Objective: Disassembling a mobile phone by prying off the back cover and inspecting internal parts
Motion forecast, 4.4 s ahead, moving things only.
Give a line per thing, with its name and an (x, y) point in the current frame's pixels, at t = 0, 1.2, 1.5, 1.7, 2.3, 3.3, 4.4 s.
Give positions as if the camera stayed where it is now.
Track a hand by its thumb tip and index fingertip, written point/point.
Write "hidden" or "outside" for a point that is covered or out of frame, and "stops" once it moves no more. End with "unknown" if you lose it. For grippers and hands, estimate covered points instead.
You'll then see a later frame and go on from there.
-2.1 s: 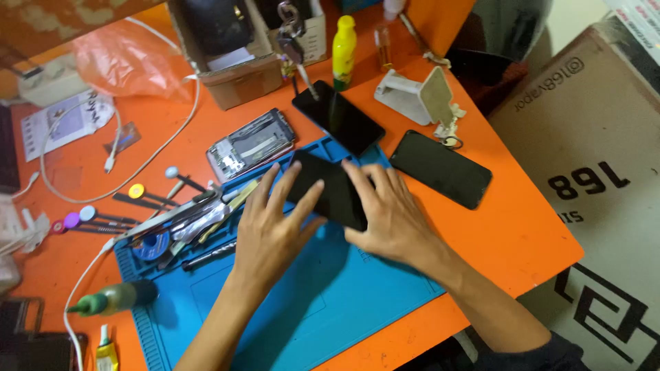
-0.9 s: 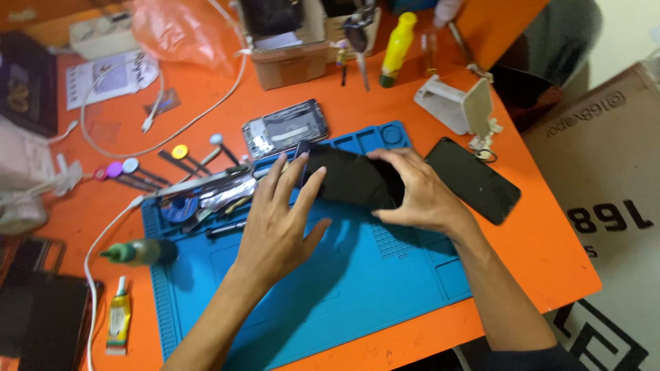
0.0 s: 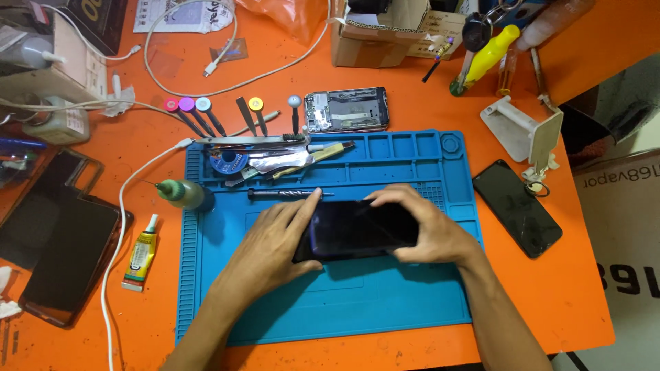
green Redmi phone: (359, 229) (302, 216) (290, 210) (302, 215) (306, 211) (289, 214) (343, 222)
purple Redmi phone: (357, 233) (396, 189) (394, 193) (394, 200) (383, 199) (394, 208) (408, 221)
left hand: (316, 268)/(320, 191) (265, 194)/(331, 190) (251, 189)/(318, 180) (268, 193)/(331, 195) (272, 194)/(330, 192) (294, 204)/(301, 197) (322, 245)/(320, 184)
right hand: (389, 251)/(370, 204) (403, 199)/(388, 173) (414, 193)/(384, 170) (427, 186)/(368, 190) (413, 193)/(377, 187) (397, 220)/(385, 184) (393, 226)/(401, 164)

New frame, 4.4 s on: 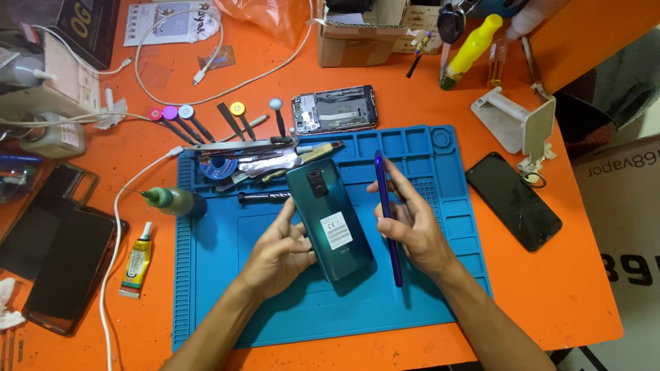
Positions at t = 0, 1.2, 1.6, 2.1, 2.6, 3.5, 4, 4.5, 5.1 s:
green Redmi phone: (331, 222) (375, 246) (395, 292) (370, 229) (426, 142) (448, 136) (439, 141) stops
purple Redmi phone: (389, 217) (380, 239) (402, 277) hidden hidden hidden hidden hidden (435, 145)
black phone with cracked screen: (514, 201) (514, 201) (514, 201) (514, 201) (514, 201) (514, 201) (506, 200) (544, 235) (348, 237)
left hand: (310, 246)/(308, 185) (342, 254)/(332, 223) (357, 265)/(371, 253) (351, 255)/(365, 192) (414, 160)/(435, 105) (446, 181)/(485, 135) (483, 212)/(529, 177) (501, 228)/(568, 191) (328, 241)/(355, 225)
right hand: (377, 223)/(385, 161) (366, 258)/(345, 195) (375, 277)/(346, 294) (394, 259)/(384, 189) (451, 166)/(460, 111) (477, 203)/(499, 151) (507, 230)/(557, 188) (547, 268)/(603, 230) (350, 229)/(360, 177)

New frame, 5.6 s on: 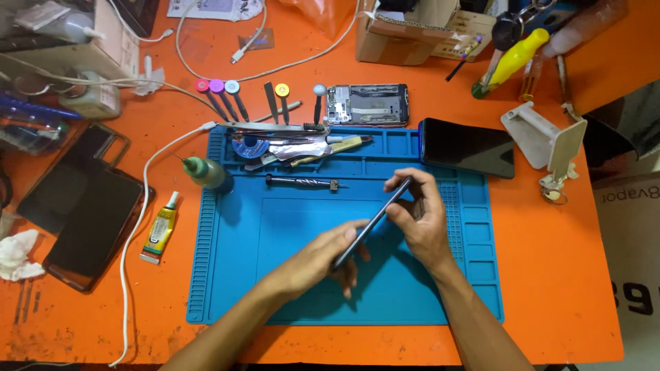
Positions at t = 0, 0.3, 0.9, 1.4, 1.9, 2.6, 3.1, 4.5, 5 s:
black phone with cracked screen: (371, 224) (385, 217) (375, 220) (373, 216) (382, 209) (383, 210) (384, 217) (406, 191) (406, 199)
thin metal pry sheet: (297, 149) (297, 149) (297, 149) (297, 149) (297, 149) (334, 170) (318, 188) (329, 201) (332, 230)
left hand: (353, 229)/(372, 222) (385, 248)/(390, 215) (339, 244)/(364, 226) (311, 190)/(321, 167) (315, 191)/(308, 157) (335, 197)/(326, 162) (360, 201)/(358, 199) (358, 211)/(355, 205) (359, 223)/(357, 224)
right hand: (387, 208)/(398, 173) (394, 202)/(410, 165) (466, 177)/(387, 193) (385, 226)/(379, 176) (392, 223)/(385, 181) (394, 203)/(385, 184) (395, 198)/(386, 186) (434, 186)/(417, 171) (420, 209)/(422, 193)

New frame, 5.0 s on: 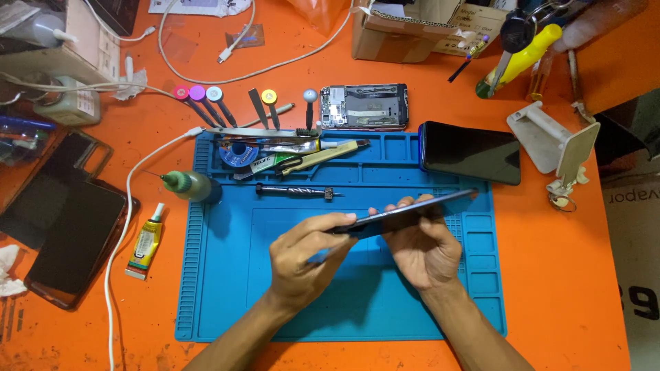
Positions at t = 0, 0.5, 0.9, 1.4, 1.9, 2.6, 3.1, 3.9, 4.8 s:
black phone with cracked screen: (404, 212) (413, 222) (415, 218) (404, 214) (403, 216) (372, 213) (353, 274) (363, 260) (364, 249)
thin metal pry sheet: (325, 247) (336, 256) (328, 255) (327, 231) (335, 256) (290, 186) (306, 194) (309, 220) (300, 233)
left hand: (353, 241)/(350, 242) (363, 248)/(353, 242) (356, 251)/(352, 252) (354, 237)/(350, 227) (359, 241)/(350, 240) (320, 203)/(321, 208) (337, 215)/(336, 222) (348, 228)/(346, 223) (344, 221)/(341, 228)
right hand: (419, 222)/(422, 205) (425, 224)/(421, 221) (435, 221)/(427, 213) (424, 212)/(419, 202) (424, 210)/(415, 208) (410, 211)/(399, 194) (368, 291)/(345, 246) (371, 218)/(361, 222) (369, 234)/(362, 218)

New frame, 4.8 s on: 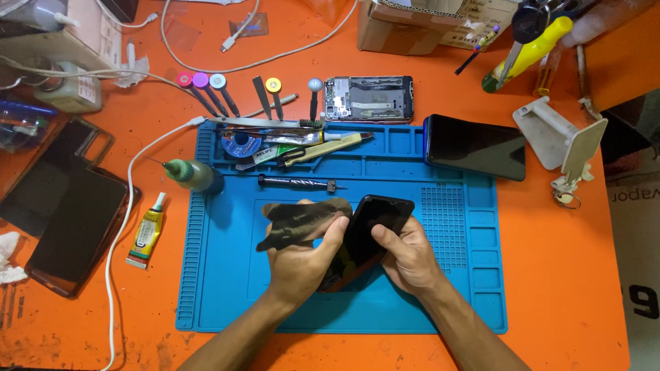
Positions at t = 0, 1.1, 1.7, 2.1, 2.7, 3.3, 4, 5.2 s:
black phone with cracked screen: (366, 242) (372, 247) (394, 230) (377, 240) (374, 240) (387, 240) (388, 247) (395, 218)
thin metal pry sheet: (304, 223) (324, 197) (329, 257) (323, 269) stops
small SIM card tray: hidden hidden hidden hidden hidden (351, 204) (348, 211) (333, 168)
left hand: (348, 213)/(345, 220) (356, 218)/(355, 207) (332, 233)/(335, 227) (349, 210)/(357, 201) (341, 216)/(345, 221) (348, 214)/(347, 195) (343, 217)/(346, 205) (382, 263)/(380, 250)
right hand: (372, 227)/(365, 211) (380, 218)/(372, 208) (401, 203)/(400, 186) (371, 219)/(377, 201) (364, 219)/(372, 204) (377, 205)/(382, 195) (379, 213)/(378, 198) (412, 195)/(409, 177)

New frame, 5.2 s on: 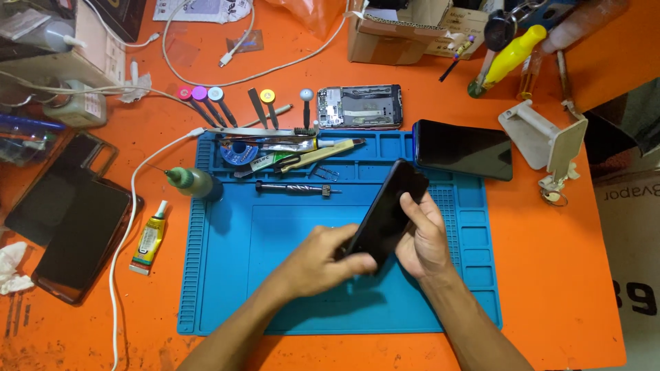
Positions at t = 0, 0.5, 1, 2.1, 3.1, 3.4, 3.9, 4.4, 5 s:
black phone with cracked screen: (387, 218) (352, 203) (329, 215) (325, 205) (319, 207) (323, 210) (331, 217) (340, 223) (343, 227)
left hand: (374, 261)/(373, 250) (316, 198)/(309, 187) (308, 192)/(307, 163) (330, 206)/(307, 168) (331, 207)/(316, 187) (334, 214)/(320, 197) (340, 225)/(325, 208) (346, 236)/(330, 223) (343, 240)/(329, 227)
right hand: (403, 197)/(400, 180) (369, 229)/(371, 204) (338, 261)/(338, 212) (360, 241)/(335, 210) (350, 235)/(339, 237) (350, 230)/(344, 245) (358, 225)/(354, 258) (369, 222)/(357, 266) (374, 221)/(349, 264)

